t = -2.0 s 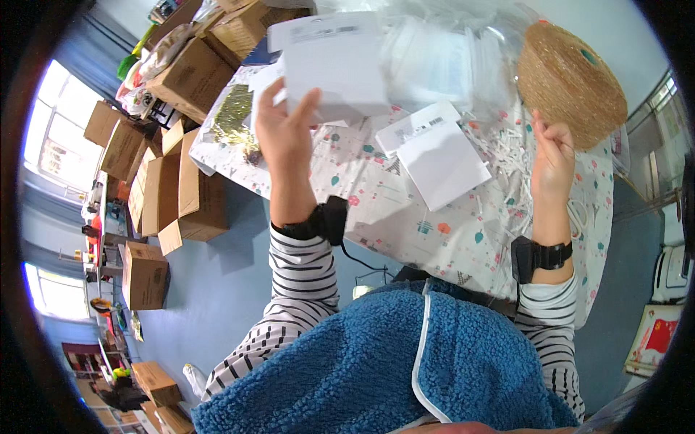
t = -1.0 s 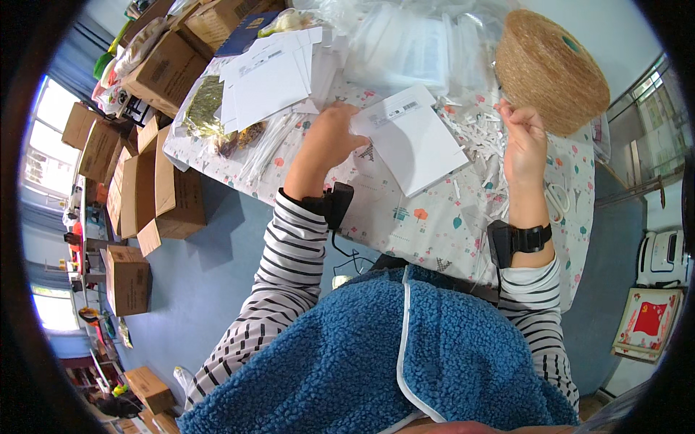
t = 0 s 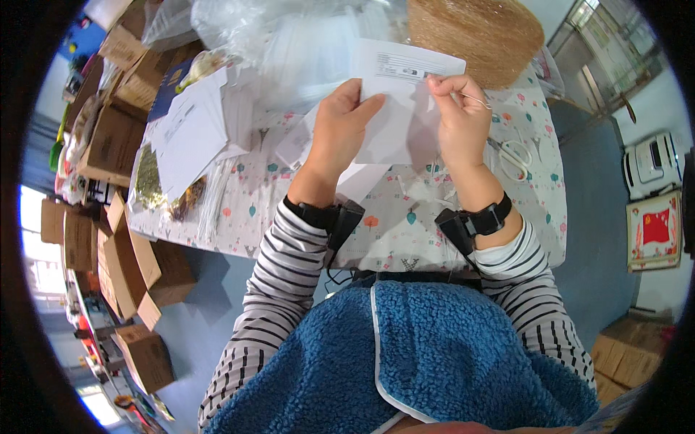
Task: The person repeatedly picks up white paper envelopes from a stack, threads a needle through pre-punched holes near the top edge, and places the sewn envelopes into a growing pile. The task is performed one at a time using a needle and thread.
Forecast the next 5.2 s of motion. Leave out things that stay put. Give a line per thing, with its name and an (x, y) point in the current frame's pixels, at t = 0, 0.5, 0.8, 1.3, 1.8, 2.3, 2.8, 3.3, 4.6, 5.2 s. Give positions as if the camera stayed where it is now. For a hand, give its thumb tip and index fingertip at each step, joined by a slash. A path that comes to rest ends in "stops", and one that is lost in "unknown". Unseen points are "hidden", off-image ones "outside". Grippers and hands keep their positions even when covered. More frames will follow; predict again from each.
white paper card with barcode: (404, 104) (405, 122) (403, 122) (403, 122) (404, 128) (394, 117) (395, 117) (395, 112) (388, 111) (401, 139)
thin metal needle: (443, 85) (419, 93) (415, 95) (415, 94) (412, 98) (407, 100) (406, 100) (442, 80) (428, 86) (444, 82)
left hand: (382, 99)/(385, 89) (394, 113)/(396, 94) (392, 113)/(394, 94) (394, 111)/(392, 101) (397, 117)/(396, 107) (369, 96)/(376, 107) (375, 98)/(380, 101) (358, 95)/(368, 91) (355, 92)/(365, 88) (393, 119)/(383, 74)
right hand: (432, 84)/(435, 92) (424, 104)/(420, 108) (422, 102)/(420, 110) (421, 103)/(420, 108) (419, 108)/(415, 116) (411, 108)/(412, 119) (413, 107)/(413, 118) (443, 81)/(443, 89) (434, 97)/(432, 101) (440, 79)/(441, 87)

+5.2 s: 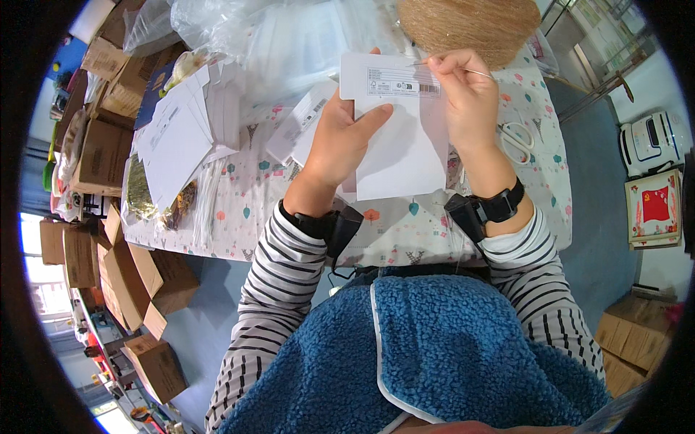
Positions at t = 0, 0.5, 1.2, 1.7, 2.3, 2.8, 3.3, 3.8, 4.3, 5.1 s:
white paper card with barcode: (397, 126) (400, 129) (370, 112) (370, 113) (380, 93) (378, 93) (375, 88) (384, 93) stops
thin metal needle: (441, 63) (431, 72) (424, 71) (411, 79) (421, 73) (421, 73) (416, 74) (426, 68) stops
left hand: (389, 105)/(374, 59) (393, 113)/(388, 66) (336, 81)/(353, 62) (342, 91)/(359, 70) (379, 100)/(378, 83) (377, 96)/(374, 76) (357, 87)/(343, 61) (367, 93)/(362, 70) (369, 94)/(364, 70) (354, 85)/(351, 64)
right hand: (436, 61)/(437, 69) (427, 68)/(428, 77) (427, 67)/(438, 74) (412, 78)/(428, 84) (422, 72)/(435, 79) (421, 70)/(433, 81) (418, 73)/(431, 79) (429, 67)/(442, 74) (429, 68)/(441, 75) (424, 69)/(435, 76)

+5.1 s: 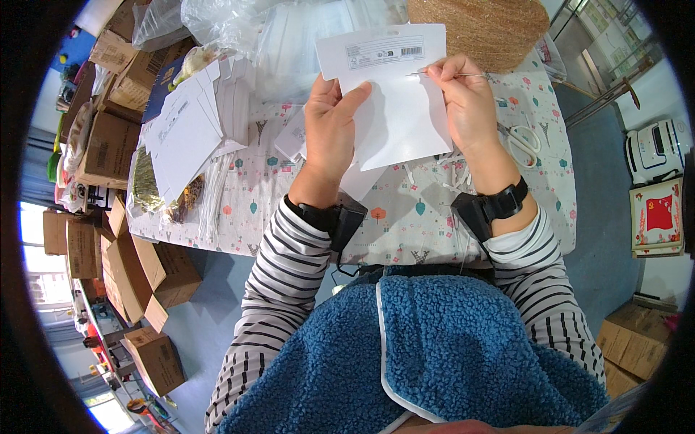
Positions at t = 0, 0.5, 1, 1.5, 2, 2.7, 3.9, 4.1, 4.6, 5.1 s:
white paper card with barcode: (391, 95) (409, 80) (222, 96) (178, 151) stops
white paper card with barcode: (362, 180) (362, 180) (362, 180) (362, 180) (344, 140) (355, 134) (378, 136) (378, 135) (378, 138) (361, 137)
thin metal needle: (432, 73) (448, 65) (459, 55) (460, 57) (457, 58) (411, 79) (408, 88) (408, 88) (404, 94) (399, 91)
left hand: (365, 84)/(362, 63) (390, 95)/(392, 89) (204, 130)/(193, 117) (171, 156)/(143, 164) (302, 159)/(279, 126) (308, 139)/(291, 106) (343, 123)/(347, 108) (345, 123)/(349, 109) (351, 126)/(354, 112) (324, 118)/(343, 109)
right hand: (433, 71)/(445, 77) (450, 66)/(458, 71) (466, 55)/(474, 62) (464, 56)/(471, 61) (462, 56)/(470, 62) (417, 83)/(428, 84) (412, 83)/(416, 90) (411, 87)/(414, 94) (411, 95)/(409, 103) (409, 84)/(415, 91)

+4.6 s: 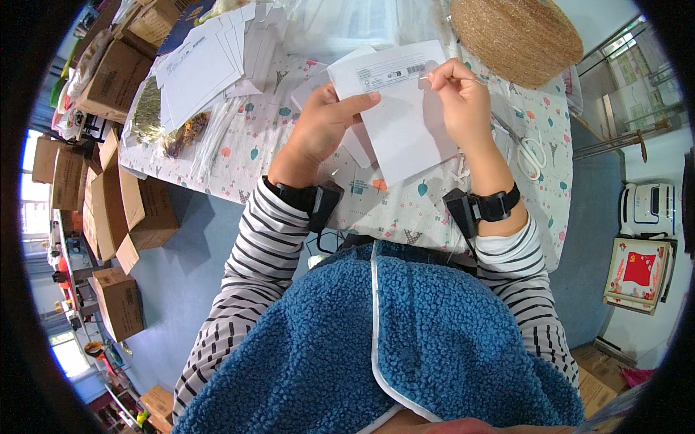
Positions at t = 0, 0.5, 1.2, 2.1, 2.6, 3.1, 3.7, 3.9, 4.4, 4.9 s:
white paper card with barcode: (400, 111) (383, 106) (397, 125) (395, 126) (397, 124) (403, 107) (333, 55) (192, 63) (192, 77) (192, 77)
white paper card with barcode: (361, 145) (361, 145) (361, 145) (361, 145) (361, 145) (361, 145) (361, 145) (361, 145) (361, 145) (358, 107)
thin metal needle: (432, 78) (429, 74) (452, 62) (443, 76) (440, 75) (451, 66) (474, 62) (456, 66) stops
left hand: (375, 94)/(379, 83) (351, 79)/(369, 78) (377, 100)/(379, 75) (377, 98)/(382, 67) (372, 100)/(380, 66) (363, 104)/(387, 67) (295, 76)/(283, 53) (166, 88)/(147, 76) (194, 89)/(167, 76) (315, 117)/(303, 85)
right hand: (438, 81)/(435, 88) (440, 70)/(445, 77) (451, 67)/(450, 75) (435, 74)/(438, 81) (435, 76)/(441, 79) (454, 70)/(462, 73) (478, 63)/(488, 67) (464, 65)/(473, 70) (463, 65)/(472, 71) (457, 66)/(466, 71)

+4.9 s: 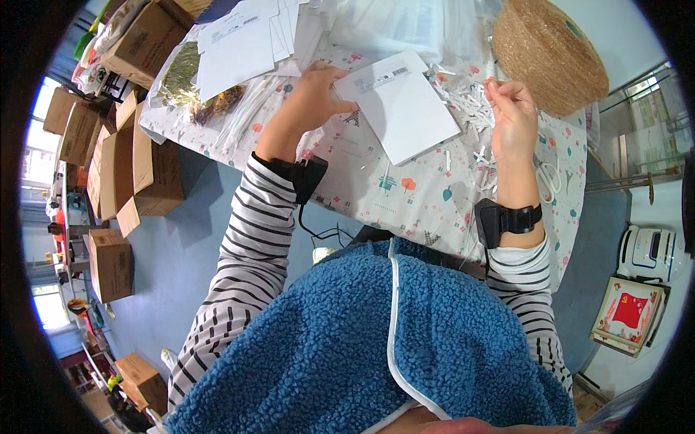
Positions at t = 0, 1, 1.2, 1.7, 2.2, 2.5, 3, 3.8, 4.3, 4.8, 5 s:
white paper card with barcode: (400, 106) (415, 89) (429, 89) (426, 82) (454, 86) (452, 89) (453, 89) (439, 90) stops
left hand: (351, 109)/(344, 77) (370, 75)/(366, 39) (386, 65)/(386, 38) (385, 57)/(387, 27) (435, 62)/(441, 47) (445, 90)/(450, 70) (444, 89)/(453, 68) (443, 92)/(448, 80) (442, 97)/(448, 89) stops
right hand: (494, 85)/(502, 91) (496, 86)/(502, 90) (495, 87)/(502, 91) (494, 88)/(500, 91) (495, 86)/(499, 91) (500, 86)/(499, 92) (497, 88)/(497, 95) (488, 89)/(489, 98) stops

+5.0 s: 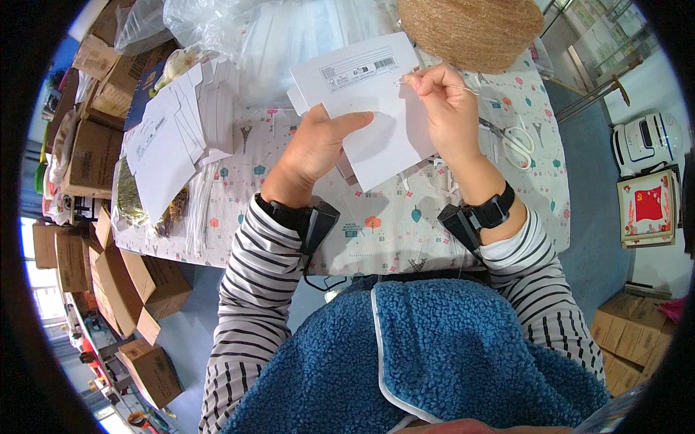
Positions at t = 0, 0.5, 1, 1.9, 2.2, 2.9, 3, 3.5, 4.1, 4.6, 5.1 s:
white paper card with barcode: (368, 109) (371, 112) (367, 108) (392, 121) (391, 121) (392, 121) (393, 121) (386, 117) (385, 120) (383, 130) (382, 135)
thin metal needle: (417, 80) (414, 81) (415, 82) (394, 88) (393, 87) (390, 88) (391, 90) (425, 71) (430, 68) (423, 73) (420, 73)
left hand: (367, 114)/(376, 100) (371, 121)/(375, 98) (367, 116)/(370, 93) (388, 117)/(377, 85) (388, 117)/(378, 87) (388, 120)/(380, 90) (389, 122)/(383, 91) (373, 97)/(372, 75) (376, 100)/(378, 88) (385, 113)/(382, 75) (375, 100)/(378, 67)
right hand: (414, 83)/(419, 92) (410, 82)/(418, 91) (411, 82)/(418, 92) (399, 92)/(404, 103) (399, 93)/(403, 103) (403, 96)/(398, 103) (402, 98)/(396, 104) (426, 74)/(427, 87) (427, 72)/(430, 85) (421, 75)/(425, 90) (418, 78)/(422, 93)

